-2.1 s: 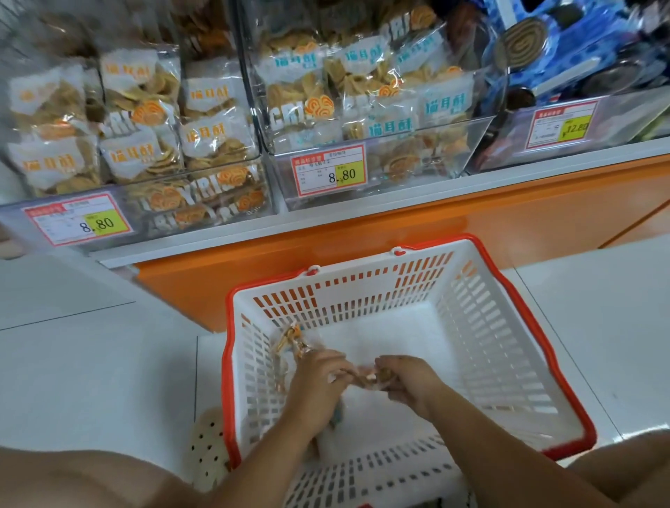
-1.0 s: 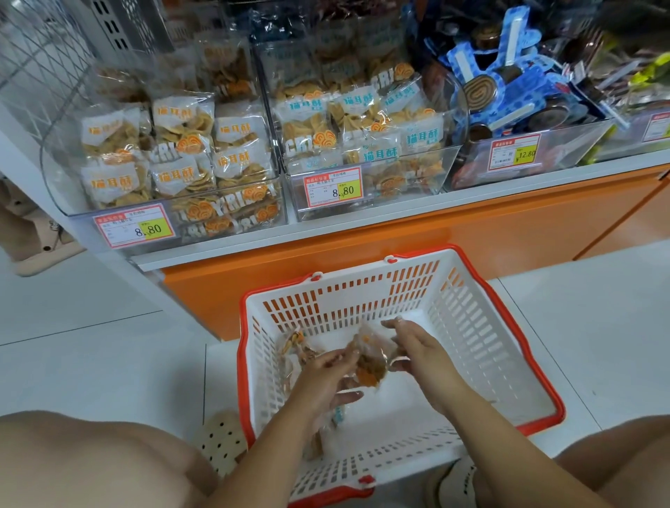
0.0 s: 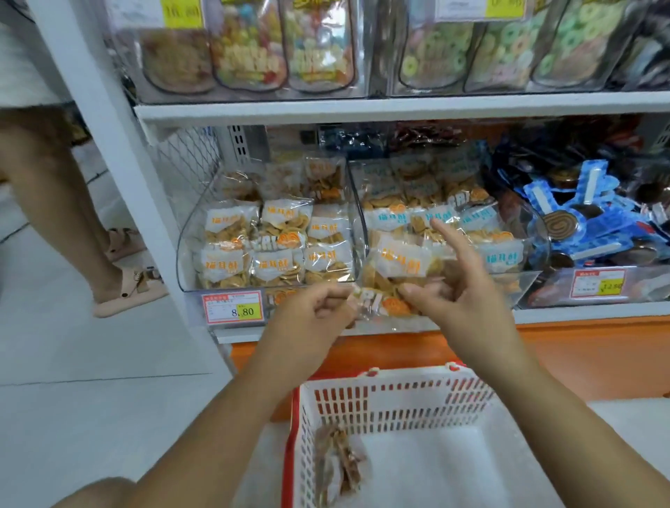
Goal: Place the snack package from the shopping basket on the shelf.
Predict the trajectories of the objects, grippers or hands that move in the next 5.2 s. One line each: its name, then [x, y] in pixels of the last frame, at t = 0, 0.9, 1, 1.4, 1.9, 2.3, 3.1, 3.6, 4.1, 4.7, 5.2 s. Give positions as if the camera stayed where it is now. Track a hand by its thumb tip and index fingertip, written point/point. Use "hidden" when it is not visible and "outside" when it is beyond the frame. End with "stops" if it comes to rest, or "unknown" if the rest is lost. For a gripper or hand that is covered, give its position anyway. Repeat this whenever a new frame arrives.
orange-label snack packet: [399, 278] [326, 187] [327, 189] [324, 198] stops
teal-label snack packet: hidden hidden hidden hidden outside outside [406, 471] [433, 469] [436, 476] [510, 200] [469, 191]
left hand: [355, 299]/[358, 290] [254, 280]/[248, 255] [254, 281]/[250, 256] [298, 304]/[297, 289] outside outside [397, 461]/[398, 461] [414, 468]/[416, 455] [426, 454]/[428, 434] [400, 249]/[385, 200] [384, 242]/[370, 189]
right hand: [402, 289]/[425, 219] [328, 204]/[316, 163] [329, 206]/[311, 168] [378, 206]/[372, 188] outside outside [436, 495]/[417, 464] [455, 454]/[438, 451] [448, 462]/[448, 431] [518, 191]/[549, 175] [477, 191]/[467, 166]

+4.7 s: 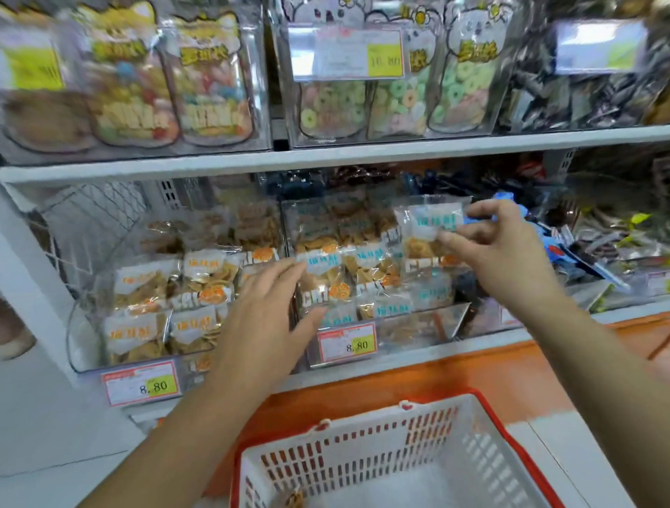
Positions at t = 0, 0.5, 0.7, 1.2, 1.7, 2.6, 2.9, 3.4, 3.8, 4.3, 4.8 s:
teal-label snack packet: [431, 237] [399, 225] [401, 229] [406, 231] [404, 238] stops
teal-label snack packet: outside outside outside outside outside outside outside outside outside [388, 505] [429, 319]
left hand: [324, 298]/[306, 247] [308, 291]/[291, 235] [308, 293]/[291, 238] [310, 293]/[293, 241] [310, 292]/[292, 241] [342, 500]/[348, 467] outside outside outside outside/[373, 488] [351, 340]/[349, 305]
right hand: [434, 229]/[460, 212] [405, 227]/[395, 202] [401, 249]/[392, 221] [419, 241]/[407, 224] [416, 232]/[406, 218] [386, 448]/[377, 437] outside outside [405, 485]/[394, 484] [410, 489]/[401, 468] [444, 322]/[446, 306]

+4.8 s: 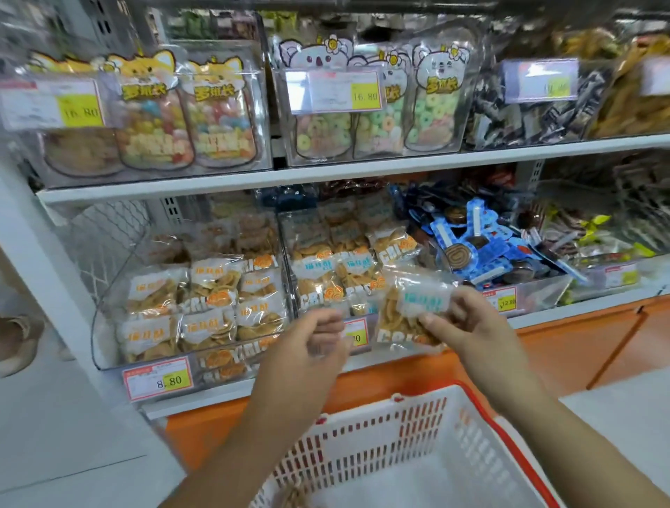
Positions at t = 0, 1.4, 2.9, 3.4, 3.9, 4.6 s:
teal-label snack packet: [412, 310] [320, 296] stops
orange-label snack packet: hidden hidden outside outside [358, 494] [376, 500]
left hand: [346, 328]/[343, 299] [301, 298]/[281, 257] outside outside [346, 494]/[348, 487] [358, 494]/[357, 475]
right hand: [425, 312]/[426, 298] [329, 304]/[312, 274] outside/[358, 492] outside/[317, 507] [363, 483]/[352, 475] outside/[381, 490]

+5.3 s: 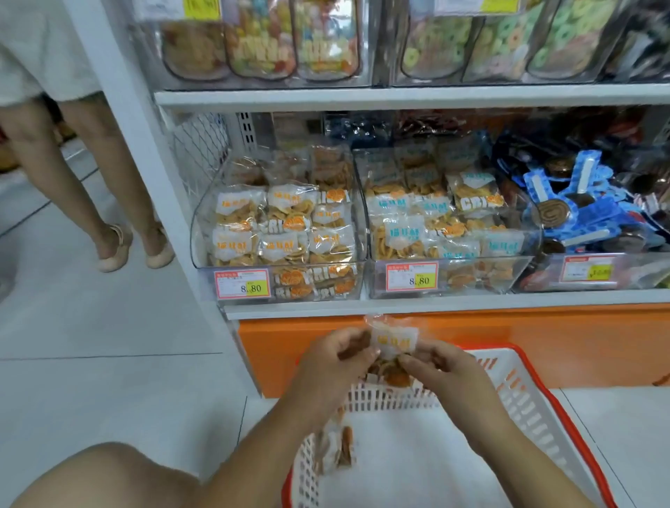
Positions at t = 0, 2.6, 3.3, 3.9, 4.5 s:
orange-label snack packet: [392, 353] [331, 202] stops
orange-label snack packet: [337, 445] [341, 447] [419, 422] [416, 397] [323, 211]
left hand: [377, 345]/[380, 326] [341, 453]/[338, 459] [409, 431]/[411, 427] [402, 407]/[398, 385] [243, 262]/[237, 235]
right hand: [400, 358]/[399, 355] [352, 451]/[347, 435] [444, 404]/[430, 412] [427, 399]/[423, 385] [330, 224]/[347, 167]

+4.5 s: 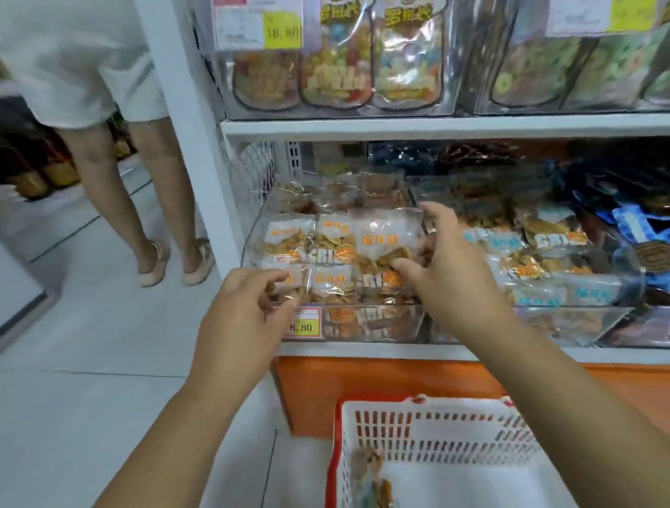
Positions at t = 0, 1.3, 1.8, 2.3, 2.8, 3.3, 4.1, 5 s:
orange-label snack packet: [387, 249] [385, 276] stops
teal-label snack packet: hidden [373, 471] [387, 470] outside [487, 496] [478, 502] [495, 453] [514, 258]
left hand: [297, 301]/[291, 271] outside/[400, 483] [393, 480]/[380, 446] outside/[450, 503] [451, 492]/[449, 492] [449, 480]/[447, 463] [474, 421]/[479, 421] [460, 280]/[438, 213]
right hand: [393, 263]/[415, 201] [463, 501]/[453, 484] outside outside/[452, 498] [508, 494]/[505, 501] outside [526, 457]/[518, 430] [526, 258]/[525, 223]

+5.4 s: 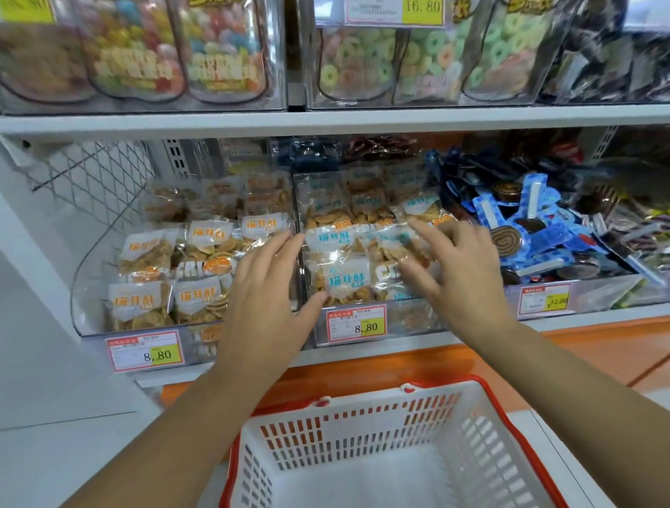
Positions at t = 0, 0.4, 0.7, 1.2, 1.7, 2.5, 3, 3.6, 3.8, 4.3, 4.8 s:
teal-label snack packet: outside outside outside outside outside [494, 261] [458, 219] [444, 233] [443, 229] [447, 225] [447, 225]
left hand: [323, 285]/[306, 235] outside/[309, 506] outside [335, 505]/outside [343, 479]/[348, 478] [392, 265]/[397, 239] [411, 264]/[403, 222] [408, 272]/[399, 225] [407, 271]/[415, 227] [376, 206]/[381, 206] [380, 211]/[377, 210]
right hand: [413, 255]/[416, 223] [387, 504]/[381, 483] outside outside [381, 498]/[362, 498] [501, 257]/[520, 242] [461, 214]/[472, 173] [456, 245]/[451, 216] [450, 279]/[429, 253] [413, 269]/[392, 246] [422, 290]/[394, 256]

